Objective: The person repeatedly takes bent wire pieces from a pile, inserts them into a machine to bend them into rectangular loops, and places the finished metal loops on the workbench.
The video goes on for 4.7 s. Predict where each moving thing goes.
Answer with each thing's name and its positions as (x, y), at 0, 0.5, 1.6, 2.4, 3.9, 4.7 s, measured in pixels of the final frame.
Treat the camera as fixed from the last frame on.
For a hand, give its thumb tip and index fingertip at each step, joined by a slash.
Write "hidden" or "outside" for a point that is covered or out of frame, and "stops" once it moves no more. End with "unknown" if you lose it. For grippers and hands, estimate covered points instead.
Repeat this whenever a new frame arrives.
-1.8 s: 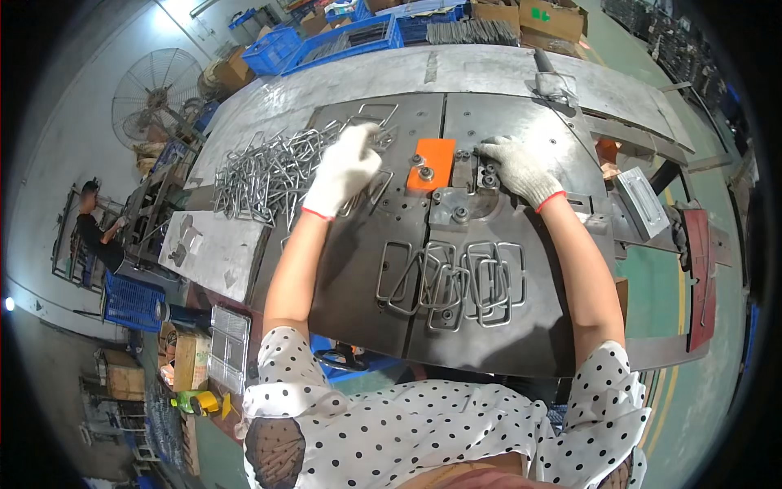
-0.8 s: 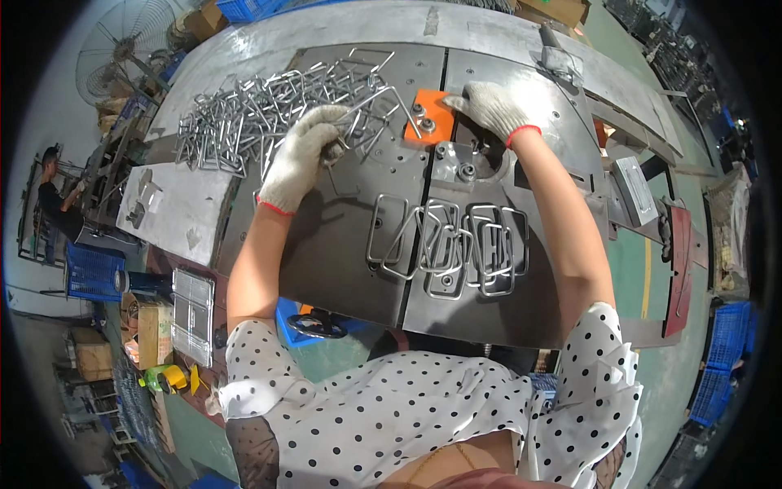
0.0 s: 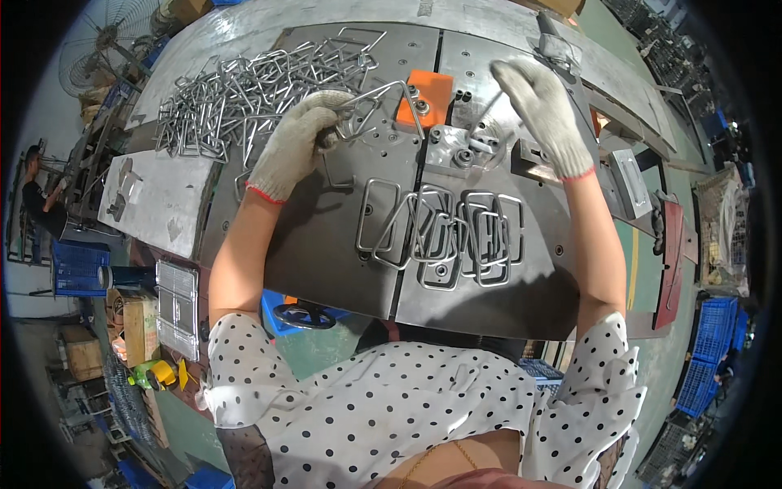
bent metal wire loop: (382, 105) (407, 119) (471, 117) (463, 122) (469, 121) (471, 120)
left hand: (332, 116)/(353, 103) (353, 128)/(374, 111) (347, 104)/(365, 103) (416, 42)/(428, 42) (468, 83)/(479, 87) (468, 82)/(479, 87)
right hand: (482, 73)/(489, 74) (461, 129)/(463, 108) (483, 97)/(478, 85) (492, 110)/(477, 98) stops

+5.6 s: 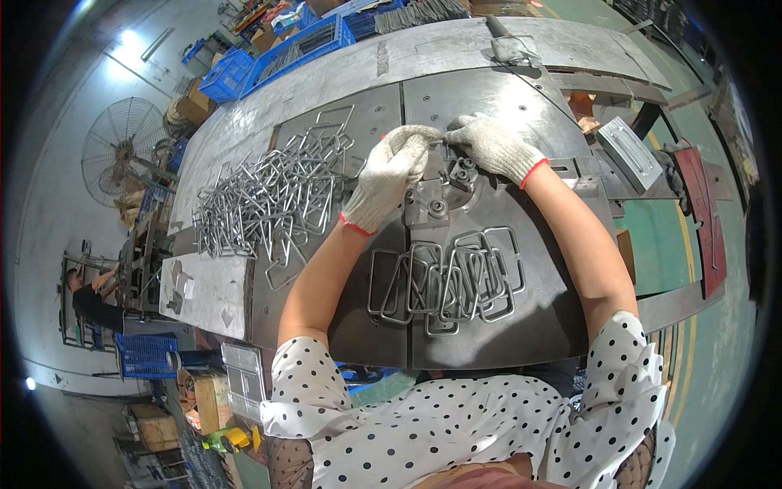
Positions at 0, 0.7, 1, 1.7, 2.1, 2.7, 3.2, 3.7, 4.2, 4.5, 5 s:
bent metal wire loop: (445, 163) (446, 161) (447, 159) (448, 161) (447, 159) (441, 151) (441, 160) (528, 260) stops
bent metal wire loop: hidden hidden hidden (348, 193) (337, 155) (333, 155) (351, 170) (370, 165) (415, 144) (434, 145) (450, 164)
left hand: (418, 140)/(430, 137) (423, 139)/(437, 138) (403, 125)/(420, 125) (354, 160)/(347, 151) (314, 127)/(317, 119) (325, 133)/(324, 127) (341, 132)/(340, 122) (379, 137)/(389, 124) (387, 124)/(394, 110) (379, 118)/(388, 109) (380, 110)/(396, 109)
right hand: (462, 145)/(448, 141) (464, 144)/(448, 137) (463, 144)/(447, 138) (462, 144)/(447, 136) (463, 145)/(448, 135) (436, 122)/(437, 116) (406, 129)/(435, 133) (492, 235)/(508, 216) (429, 133)/(425, 119) (439, 134)/(438, 113) (462, 146)/(449, 132)

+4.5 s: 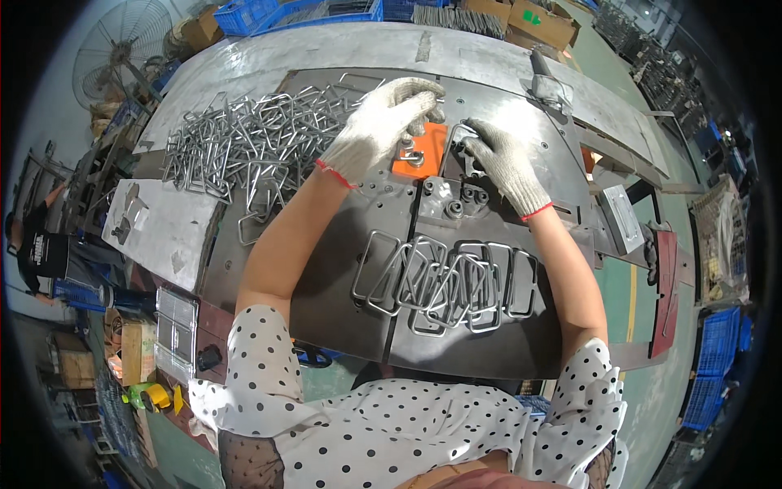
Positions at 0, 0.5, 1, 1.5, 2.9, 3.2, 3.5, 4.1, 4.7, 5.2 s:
bent metal wire loop: (457, 147) (463, 170) (465, 175) (464, 177) (467, 169) (470, 170) (472, 171) (462, 164) stops
left hand: (430, 101)/(437, 97) (436, 95)/(447, 100) (473, 131)/(482, 136) (468, 135)/(479, 138) (471, 137)/(483, 140) (472, 138)/(483, 142) (474, 139)/(485, 142) (378, 145)/(382, 131) (365, 132)/(362, 121) (355, 135)/(354, 125)
right hand: (468, 138)/(470, 119) (480, 157)/(471, 140) (476, 157)/(467, 144) (476, 158)/(467, 145) (480, 157)/(468, 144) (487, 159)/(469, 145) (489, 158)/(470, 143) stops

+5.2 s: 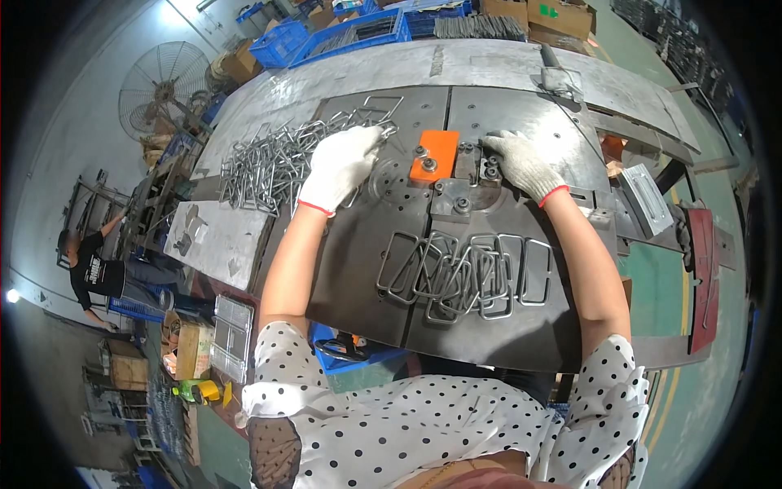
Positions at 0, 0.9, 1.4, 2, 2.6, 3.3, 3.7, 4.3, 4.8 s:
bent metal wire loop: (478, 165) (480, 165) (469, 161) (489, 163) (508, 268) hidden hidden hidden hidden
bent metal wire loop: (376, 137) (348, 166) (389, 192) (382, 195) (390, 202) (388, 207) (376, 200) (403, 203) (391, 203)
left hand: (374, 150)/(374, 142) (346, 153)/(351, 139) (378, 185)/(384, 173) (375, 185)/(386, 168) (396, 188)/(400, 170) (396, 193)/(400, 176) (393, 188)/(397, 173) (402, 187)/(406, 171) (400, 195)/(407, 174)
right hand: (502, 153)/(486, 140) (503, 153)/(486, 140) (453, 134)/(471, 137) (469, 154)/(496, 155) (513, 208)/(517, 196) (444, 320)/(414, 302) (531, 376)/(468, 324) (493, 330)/(466, 314) (443, 184)/(442, 159)

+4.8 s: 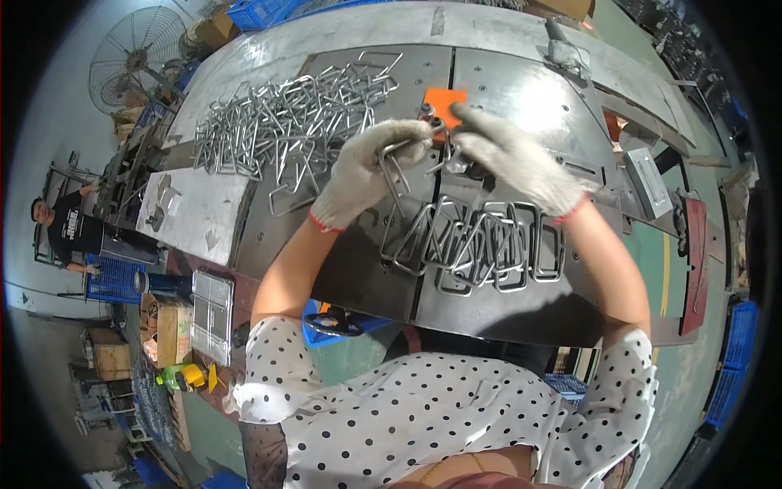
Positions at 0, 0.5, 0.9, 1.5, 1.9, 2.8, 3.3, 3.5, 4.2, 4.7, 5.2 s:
bent metal wire loop: (403, 161) (487, 119) (477, 114) (488, 132) stops
left hand: (413, 153)/(423, 130) (384, 123)/(393, 107) (385, 121)/(401, 118) (383, 119)/(399, 121) (404, 83)/(416, 84) (489, 89)/(503, 101) (491, 91)/(503, 101) (492, 90)/(504, 100) (494, 97)/(504, 103) stops
right hand: (462, 144)/(458, 118) (483, 80)/(484, 75) (483, 95)/(473, 80) (508, 117)/(494, 103) (510, 122)/(495, 108) (508, 122)/(493, 111) (506, 122)/(490, 108) (508, 122)/(490, 107) (509, 122)/(492, 109) (514, 125)/(493, 107) (515, 128)/(494, 109)

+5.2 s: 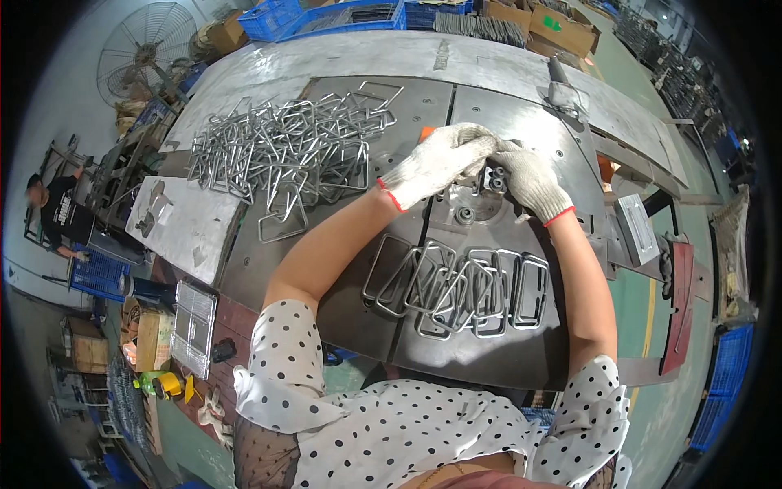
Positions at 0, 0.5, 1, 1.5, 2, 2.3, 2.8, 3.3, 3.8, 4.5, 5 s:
bent metal wire loop: (480, 177) (484, 175) (482, 170) (481, 173) (481, 176) (483, 172) (479, 172) (472, 167) (474, 168) (534, 298) (534, 298)
bent metal wire loop: hidden hidden hidden hidden hidden hidden (336, 115) (304, 104) (377, 139) (413, 156) (441, 172)
left hand: (493, 144)/(499, 149) (377, 174)/(369, 164) (358, 185)/(357, 170) (370, 161)/(371, 156) (329, 125)/(333, 114) (358, 133)/(365, 125) (324, 111)/(324, 101) (284, 129)/(282, 116) (342, 148)/(347, 139) (372, 161)/(377, 147) (400, 169)/(411, 161)
right hand: (507, 172)/(488, 151) (510, 171)/(490, 146) (510, 170)/(489, 145) (502, 166)/(490, 148) (503, 167)/(490, 149) (504, 167)/(490, 148) (500, 167)/(490, 149) (489, 152)/(484, 142) (452, 135)/(475, 146) (515, 208)/(524, 200) (495, 191)/(494, 182)

